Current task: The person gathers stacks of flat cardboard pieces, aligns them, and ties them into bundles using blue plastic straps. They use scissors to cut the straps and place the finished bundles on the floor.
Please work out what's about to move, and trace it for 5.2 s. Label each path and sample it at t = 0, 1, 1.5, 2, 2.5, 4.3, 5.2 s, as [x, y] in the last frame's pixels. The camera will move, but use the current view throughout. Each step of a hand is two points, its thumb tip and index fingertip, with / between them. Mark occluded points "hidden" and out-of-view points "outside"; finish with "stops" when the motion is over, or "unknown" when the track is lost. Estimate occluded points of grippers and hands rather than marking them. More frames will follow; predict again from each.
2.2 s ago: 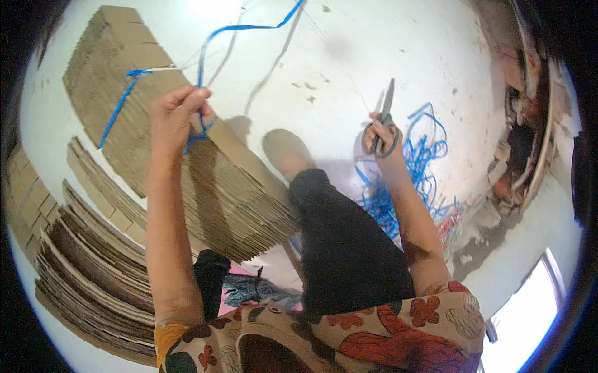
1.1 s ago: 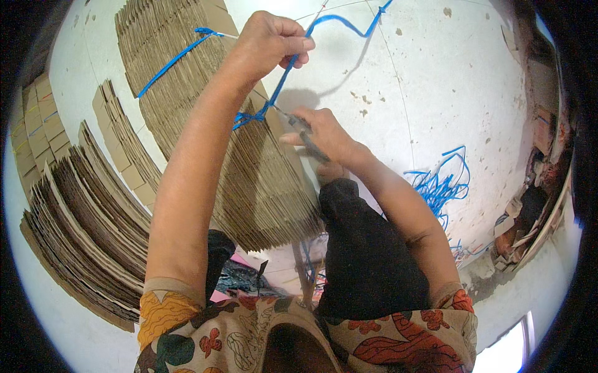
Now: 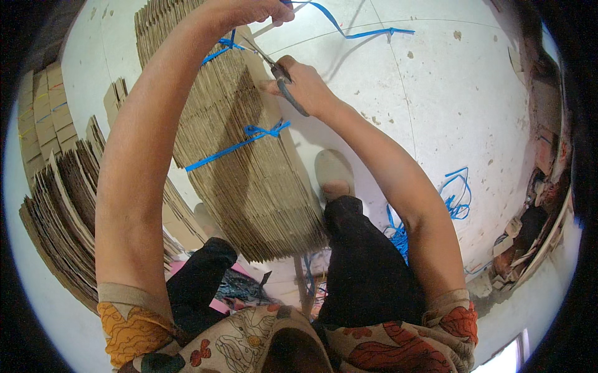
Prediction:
black-handled scissors: [275, 68] [333, 107] [335, 119] stops
cardboard bundle tied with blue straps: [234, 131] [234, 131] [253, 105] [148, 85] [79, 172] [91, 150] [91, 150]
short knotted blue strap piece: [348, 36] [431, 103] stops
left hand: [286, 16]/[281, 16] [255, 127]/[239, 99] [192, 141]/[184, 123] unknown
right hand: [261, 87]/[283, 75] [320, 129]/[322, 116] [280, 75]/[275, 77] [131, 89]/[142, 87] unknown

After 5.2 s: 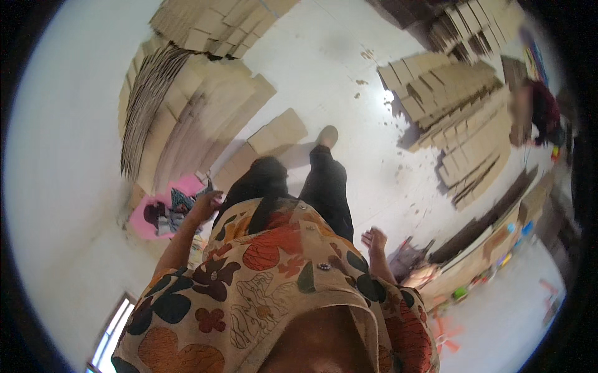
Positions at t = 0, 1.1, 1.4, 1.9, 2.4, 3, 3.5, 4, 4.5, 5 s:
long blue plastic strap: hidden hidden hidden hidden hidden hidden [287, 264] [273, 289] [280, 299] [280, 292]
left hand: [222, 206]/[222, 193] [209, 246]/[215, 233] [203, 237]/[215, 227] [221, 234]/[227, 221] [221, 234]/[228, 222] [220, 224]/[223, 216] [223, 226]/[225, 220] [257, 282]/[266, 284] [266, 293]/[276, 291] [269, 284]/[276, 286]
right hand: [371, 228]/[369, 227] [257, 261]/[268, 257] [238, 262]/[257, 259] [265, 274]/[280, 272] [277, 276]/[287, 273] [281, 263]/[285, 262] [282, 261]/[285, 261] [275, 288]/[276, 286] [286, 303]/[283, 301] [283, 297]/[285, 296]

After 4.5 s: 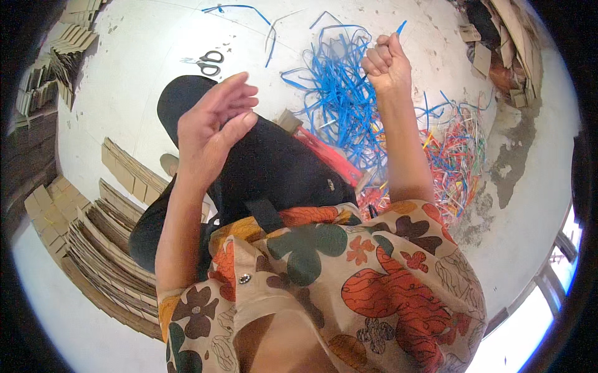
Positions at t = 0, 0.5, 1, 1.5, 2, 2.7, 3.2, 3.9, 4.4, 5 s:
long blue plastic strap: [385, 56] [344, 57] [281, 66] [199, 91] [209, 213] [190, 165] [248, 154] [242, 230] [219, 223] [202, 237]
long blue plastic strap: hidden hidden hidden hidden hidden [357, 81] [350, 66] [201, 174] [205, 142] [201, 127]
left hand: [256, 115]/[244, 76] [233, 115]/[241, 84] [145, 51]/[159, 27] [71, 108]/[70, 96] [27, 219]/[26, 216] [76, 204]/[81, 199] [150, 155]/[165, 148] [84, 179]/[93, 160] [86, 171]/[88, 161] [62, 206]/[63, 190]
right hand: [397, 35]/[385, 42] [419, 64]/[419, 61] [193, 36]/[179, 26] [294, 85]/[281, 51] [424, 161]/[421, 155] [348, 83]/[352, 73] [417, 47]/[411, 33] [286, 134]/[278, 145] [360, 104]/[357, 105] [314, 67]/[317, 54]

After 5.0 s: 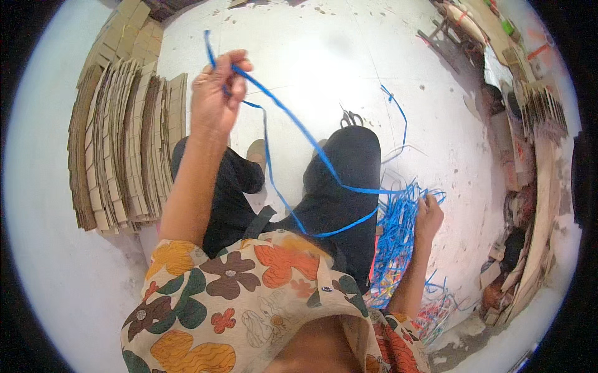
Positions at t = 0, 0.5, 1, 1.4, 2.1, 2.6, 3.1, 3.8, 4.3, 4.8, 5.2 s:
black-handled scissors: [350, 118] [350, 118] [350, 118] [350, 118] [350, 118] [390, 117] [399, 113] stops
long blue plastic strap: [301, 231] [266, 190] [278, 190] [271, 129] [280, 126] [279, 100] [297, 122] [292, 129] stops
long blue plastic strap: [322, 157] [308, 101] [298, 117] [272, 110] [285, 105] [286, 85] [303, 98] [287, 90] stops
thin stack of flat cardboard: [217, 107] [217, 107] [217, 107] [217, 107] [217, 107] [217, 107] [217, 107] [210, 134] [196, 137] [164, 113] [117, 97]
left hand: [221, 59]/[238, 56] [222, 69]/[244, 55] [244, 86]/[260, 79] [117, 72]/[132, 75] [101, 139]/[105, 138] [167, 100]/[174, 102] [219, 100]/[221, 104] [199, 135]/[183, 138] [192, 143]/[189, 144] [146, 156]/[139, 156] [103, 151]/[101, 144]
right hand: [415, 201]/[422, 195] [286, 107]/[281, 112] [272, 110]/[273, 112] [319, 137]/[318, 143] [365, 128]/[364, 127] [380, 125]/[386, 122] [395, 123]/[401, 119] [257, 137]/[258, 128] [208, 146]/[215, 147] [169, 151]/[178, 147] [129, 140]/[135, 135]

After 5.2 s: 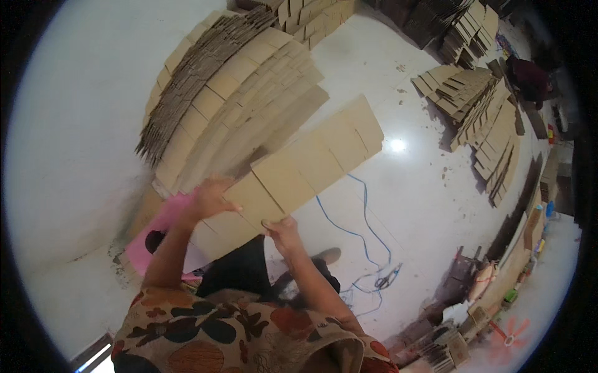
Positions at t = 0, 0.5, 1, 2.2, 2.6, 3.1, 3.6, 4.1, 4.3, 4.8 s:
thin stack of flat cardboard: [285, 182] [234, 110] [215, 99] hidden hidden hidden hidden hidden hidden hidden
thick stack of flat cardboard: [220, 89] [220, 89] [220, 89] [222, 96] [223, 98] [210, 109] [204, 104] [201, 111] [196, 112] [203, 120]
left hand: [236, 205]/[233, 176] [200, 105]/[191, 67] [195, 101]/[188, 76] [208, 133]/[200, 98] [195, 106]/[196, 91] [183, 98]/[186, 91] [177, 97]/[179, 93] [170, 93]/[174, 95] [164, 87]/[171, 90] [170, 92]/[174, 93]
right hand: [265, 220]/[269, 208] [229, 153]/[238, 150] [222, 122]/[227, 122] [236, 113]/[232, 112] [223, 111]/[232, 115] [244, 126]/[247, 131] [242, 121]/[246, 127] [246, 128]/[246, 135] [237, 122]/[239, 127] [248, 124]/[244, 129]

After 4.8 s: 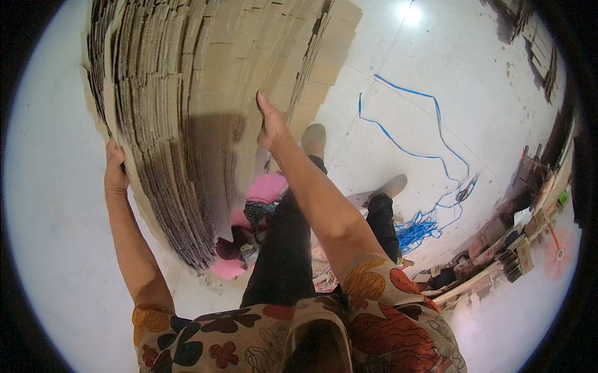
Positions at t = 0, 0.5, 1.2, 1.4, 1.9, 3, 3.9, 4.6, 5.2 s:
thick stack of flat cardboard: [192, 107] [213, 95] [446, 160] [409, 144] [413, 143] [421, 149] [408, 151] [407, 158] [404, 191]
left hand: [118, 147]/[127, 129] [94, 156]/[95, 142] [400, 121]/[390, 110] [377, 128]/[370, 115] [397, 147]/[385, 122] [397, 152]/[385, 126] [404, 151]/[393, 130] [399, 162]/[390, 141] [379, 223]/[380, 209]
right hand: [259, 92]/[254, 96] [349, 90]/[327, 77] [487, 192]/[483, 183] [436, 164]/[440, 155] [439, 162]/[435, 151] [406, 154]/[413, 137] [427, 168]/[430, 158] [422, 181]/[429, 161] [436, 232]/[443, 215]

